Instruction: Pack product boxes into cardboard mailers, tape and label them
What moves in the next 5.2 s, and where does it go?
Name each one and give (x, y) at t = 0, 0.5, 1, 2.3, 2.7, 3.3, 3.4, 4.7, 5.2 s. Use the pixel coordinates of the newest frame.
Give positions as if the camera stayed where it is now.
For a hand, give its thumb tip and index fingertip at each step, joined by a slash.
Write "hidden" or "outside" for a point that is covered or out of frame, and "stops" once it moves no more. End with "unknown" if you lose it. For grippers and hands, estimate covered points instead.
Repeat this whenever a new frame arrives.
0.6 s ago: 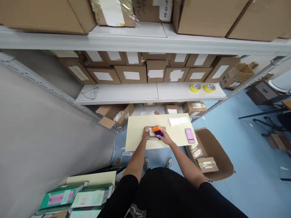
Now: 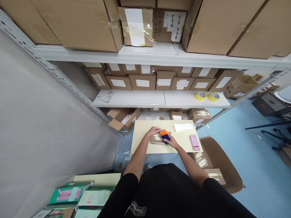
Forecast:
small cardboard mailer box: (158, 139) (158, 139) (158, 139) (158, 139) (161, 138) (166, 137) (163, 137) (170, 136) (157, 136)
orange and blue tape dispenser: (165, 136) (165, 135) (168, 134) (165, 135) (171, 136) (189, 137) (181, 136) (192, 139) (162, 135)
left hand: (163, 130)/(162, 131) (163, 130)/(162, 131) (153, 128)/(154, 128) (152, 132)/(151, 134) unknown
right hand: (164, 139)/(164, 137) (165, 139)/(165, 137) (168, 136)/(172, 136) (165, 136)/(169, 137) (168, 137)/(173, 137) (187, 139)/(192, 139) (179, 137)/(184, 138) (189, 140)/(194, 140) (161, 136)/(167, 137)

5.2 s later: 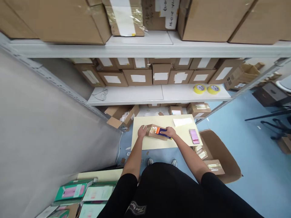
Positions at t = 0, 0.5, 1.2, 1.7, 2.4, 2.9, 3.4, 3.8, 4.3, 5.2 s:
small cardboard mailer box: (156, 132) (159, 134) (167, 133) (155, 130) (156, 130) (156, 129) (156, 130) (159, 125) (160, 128) (159, 129)
orange and blue tape dispenser: (161, 131) (159, 131) (189, 136) (160, 127) (174, 131) (172, 130) (179, 134) stops
left hand: (146, 126)/(145, 126) (152, 130)/(151, 130) (159, 129)/(158, 129) (147, 124)/(148, 124) (152, 124)/(150, 123) (151, 124)/(149, 123) (152, 124)/(149, 123) (155, 128)/(152, 122) (157, 134)/(155, 128) (177, 126)/(178, 120)
right hand: (160, 132)/(165, 133) (157, 134)/(162, 130) (187, 136)/(193, 136) (158, 129)/(164, 127) (171, 131)/(176, 130) (172, 131)/(175, 131) (164, 130)/(164, 128) (166, 130)/(164, 127) (167, 136)/(167, 131) (187, 121)/(187, 119)

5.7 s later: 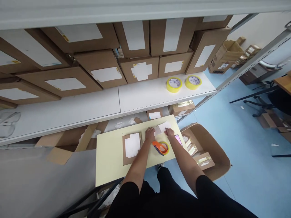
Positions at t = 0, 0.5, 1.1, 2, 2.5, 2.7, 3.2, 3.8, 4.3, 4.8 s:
white adhesive label: (164, 127) (164, 131) (164, 134) (134, 149) (103, 160) (107, 164) (113, 167) (116, 169) (123, 183) (127, 182)
left hand: (153, 137)/(155, 132) (158, 133)/(156, 132) (157, 134)/(155, 133) (132, 159)/(134, 154) (103, 167)/(110, 160) (106, 172)/(112, 164) (112, 174)/(117, 165) (121, 171)/(116, 158) (124, 183)/(130, 174) (127, 178)/(132, 170)
right hand: (164, 126)/(169, 130) (166, 132)/(168, 132) (171, 131)/(172, 131) (136, 149)/(136, 135) (115, 175)/(118, 169) (118, 178)/(121, 171) (125, 180)/(128, 176) (125, 182)/(128, 177) (124, 182)/(127, 179) (126, 183)/(128, 180)

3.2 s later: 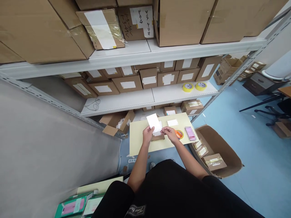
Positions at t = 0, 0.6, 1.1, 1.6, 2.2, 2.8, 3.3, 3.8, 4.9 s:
white adhesive label: (155, 124) (156, 125) (161, 130) (163, 130) (164, 131) (168, 129) (176, 125) (149, 124) (138, 126)
white label backing paper: hidden hidden hidden hidden hidden (164, 129) (165, 124) (135, 124) hidden
left hand: (155, 126)/(155, 127) (158, 128)/(153, 124) (162, 130)/(164, 128) (163, 129)/(165, 127) (163, 130)/(165, 129) (165, 126)/(165, 127) (162, 123)/(162, 125) (129, 126)/(132, 128) (142, 130)/(141, 131)
right hand: (162, 130)/(162, 130) (163, 129)/(162, 130) (162, 129)/(162, 131) (164, 128)/(164, 130) (164, 130)/(165, 131) (171, 130)/(172, 131) (179, 125)/(181, 127) (150, 123)/(152, 121) (142, 127)/(144, 130)

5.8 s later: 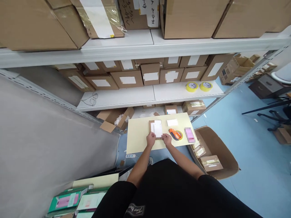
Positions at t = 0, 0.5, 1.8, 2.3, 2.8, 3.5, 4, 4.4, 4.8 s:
small cardboard mailer box: (156, 129) (156, 129) (152, 129) (146, 130) (165, 120) (215, 139) (204, 134) (204, 134) hidden
white adhesive label: (156, 129) (157, 129) (150, 127) (156, 125) (163, 122) hidden hidden hidden hidden
left hand: (155, 135)/(155, 135) (155, 137)/(156, 137) (153, 134)/(151, 129) (143, 136)/(140, 131) (159, 129)/(157, 121) (221, 141)/(221, 134) (218, 126)/(216, 123) (212, 125)/(211, 122) (188, 121)/(188, 117)
right hand: (161, 134)/(162, 135) (162, 136)/(164, 135) (156, 138)/(156, 133) unknown

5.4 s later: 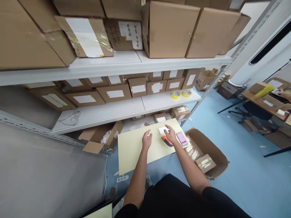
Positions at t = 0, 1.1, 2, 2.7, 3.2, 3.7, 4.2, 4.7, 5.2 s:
orange and blue tape dispenser: (167, 140) (171, 140) (161, 129) (159, 121) (160, 106) (161, 101) (165, 101) (165, 101) hidden
left hand: (152, 133)/(151, 130) (163, 150)/(163, 150) (154, 123)/(156, 125) (148, 125)/(145, 117) (141, 116)/(137, 110) (146, 120)/(144, 116) (142, 139)/(139, 134) (116, 210)/(105, 207) outside
right hand: (165, 130)/(164, 125) (169, 143)/(171, 140) (159, 134)/(161, 128) (159, 125)/(161, 120) (160, 109)/(161, 105) (160, 102)/(161, 98) (150, 117)/(147, 113) (126, 170)/(118, 167) outside

